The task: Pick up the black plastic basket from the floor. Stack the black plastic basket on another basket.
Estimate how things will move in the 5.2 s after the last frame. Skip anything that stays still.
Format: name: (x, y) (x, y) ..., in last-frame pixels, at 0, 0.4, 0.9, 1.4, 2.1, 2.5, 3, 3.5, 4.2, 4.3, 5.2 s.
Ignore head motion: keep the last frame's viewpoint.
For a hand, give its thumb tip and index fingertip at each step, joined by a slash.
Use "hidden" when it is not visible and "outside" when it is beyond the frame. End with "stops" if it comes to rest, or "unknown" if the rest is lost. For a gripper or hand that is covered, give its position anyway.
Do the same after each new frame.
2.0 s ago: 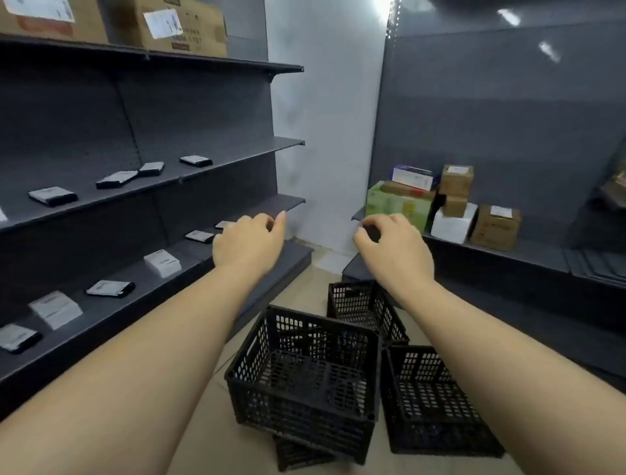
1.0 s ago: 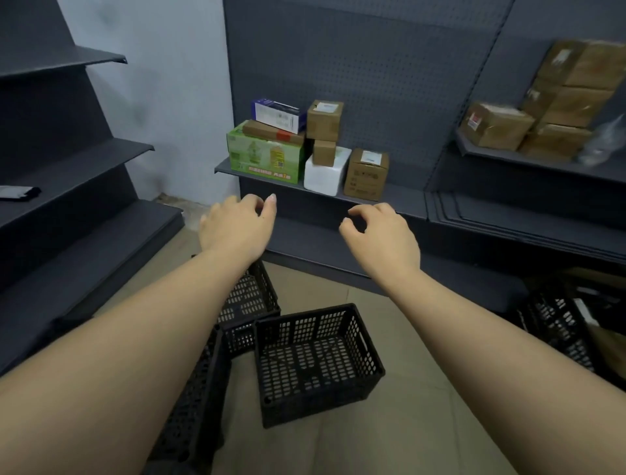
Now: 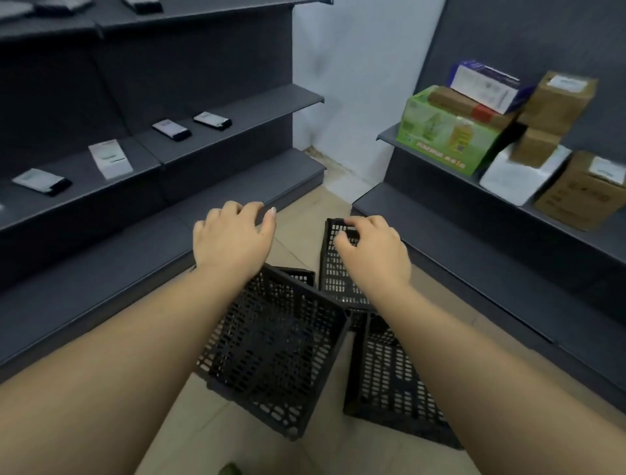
black plastic basket: (274, 348) (274, 348) (274, 348) (274, 348) (260, 347) (264, 350) (266, 294) (319, 229) (386, 218) (387, 220) (371, 239)
left hand: (271, 208)/(260, 203) (181, 197)/(173, 196) (212, 274)/(194, 277) (232, 334)/(212, 336) (227, 360)/(211, 368) (229, 355)/(208, 372) (226, 271)/(198, 275) (284, 184)/(262, 177) (369, 178)/(348, 173) (370, 182)/(350, 177) (353, 210)/(336, 203)
right hand: (343, 228)/(345, 216) (255, 210)/(261, 200) (263, 244)/(261, 237) (282, 285)/(276, 273) (294, 292)/(280, 281) (295, 290)/(280, 279) (315, 243)/(306, 227) (382, 201)/(377, 184) (453, 196)/(448, 181) (452, 198)/(447, 183) (420, 224)/(416, 213)

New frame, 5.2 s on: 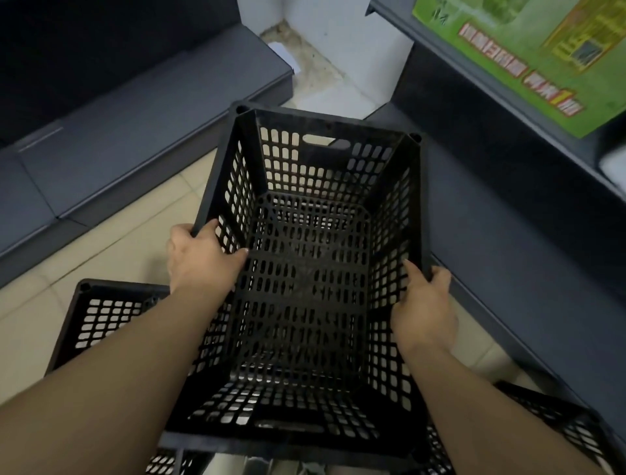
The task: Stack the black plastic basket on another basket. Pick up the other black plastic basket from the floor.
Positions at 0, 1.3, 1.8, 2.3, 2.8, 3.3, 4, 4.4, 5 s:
black plastic basket: (305, 284) (303, 279) (316, 280) (337, 288) (341, 281) (353, 281) stops
black plastic basket: (117, 343) (117, 343) (117, 343) (117, 343) (117, 343) (117, 343) (117, 343) (117, 343) (117, 379)
left hand: (245, 243)/(208, 216) (207, 286)/(207, 224) (226, 280)/(227, 217) (256, 262)/(271, 210) (299, 290)/(301, 253) outside/(14, 379) outside outside (62, 369)/(63, 347)
right hand: (410, 296)/(411, 256) (398, 298)/(398, 260) (407, 311)/(413, 273) (425, 351)/(439, 317) (406, 371)/(431, 344) outside outside outside/(26, 365) (160, 396)/(175, 375)

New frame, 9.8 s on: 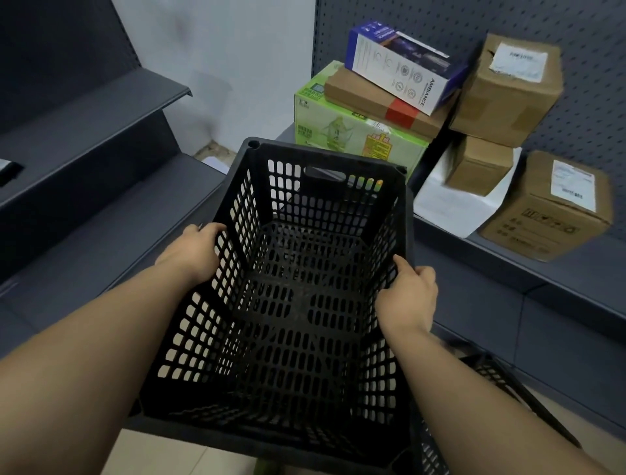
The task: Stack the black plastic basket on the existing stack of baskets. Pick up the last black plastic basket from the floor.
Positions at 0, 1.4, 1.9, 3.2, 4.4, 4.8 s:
black plastic basket: (298, 307) (304, 289) (244, 400) stops
black plastic basket: (479, 411) (479, 411) (479, 411) (479, 411) (480, 456) outside
left hand: (202, 248)/(222, 220) (303, 244)/(295, 231) (472, 281)/(448, 259) outside (441, 415)/(452, 395) (480, 424)/(487, 397)
right hand: (396, 290)/(402, 250) (395, 277)/(387, 267) (600, 330)/(597, 301) outside outside outside

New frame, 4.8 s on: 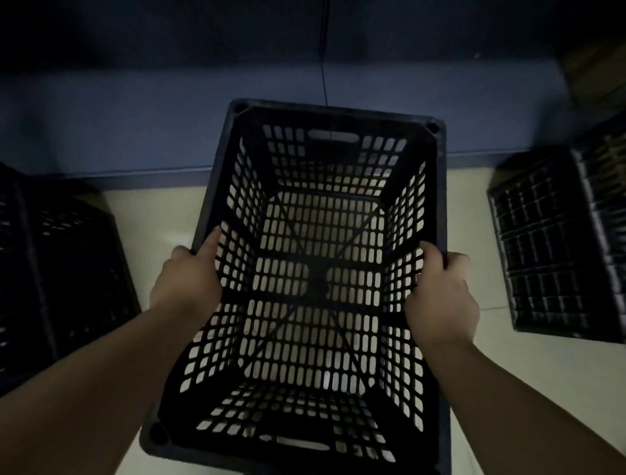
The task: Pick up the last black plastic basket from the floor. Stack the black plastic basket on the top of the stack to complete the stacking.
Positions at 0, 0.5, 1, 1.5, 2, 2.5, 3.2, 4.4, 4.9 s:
black plastic basket: (315, 284) (416, 291) hidden hidden hidden hidden hidden hidden hidden
right hand: (426, 286)/(427, 242) outside unknown

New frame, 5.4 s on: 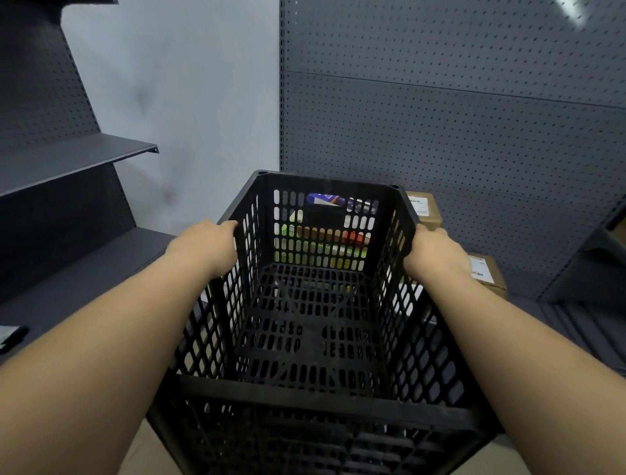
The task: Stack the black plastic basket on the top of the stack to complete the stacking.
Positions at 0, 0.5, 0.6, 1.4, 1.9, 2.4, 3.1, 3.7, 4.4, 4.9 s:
black plastic basket: (315, 323) (313, 326) (314, 326) (296, 377) (261, 416) (263, 412) (201, 445) outside outside outside
left hand: (220, 241)/(236, 220) (220, 241)/(230, 222) (239, 237)/(241, 212) (261, 406)/(199, 402) (194, 454)/(151, 404) outside/(315, 380) outside/(241, 416) outside/(61, 380) outside outside
right hand: (416, 256)/(420, 233) (415, 264)/(422, 230) (399, 263)/(405, 224) (384, 417)/(437, 427) (340, 445)/(402, 460) (385, 473)/(410, 402) outside outside outside outside/(442, 449)

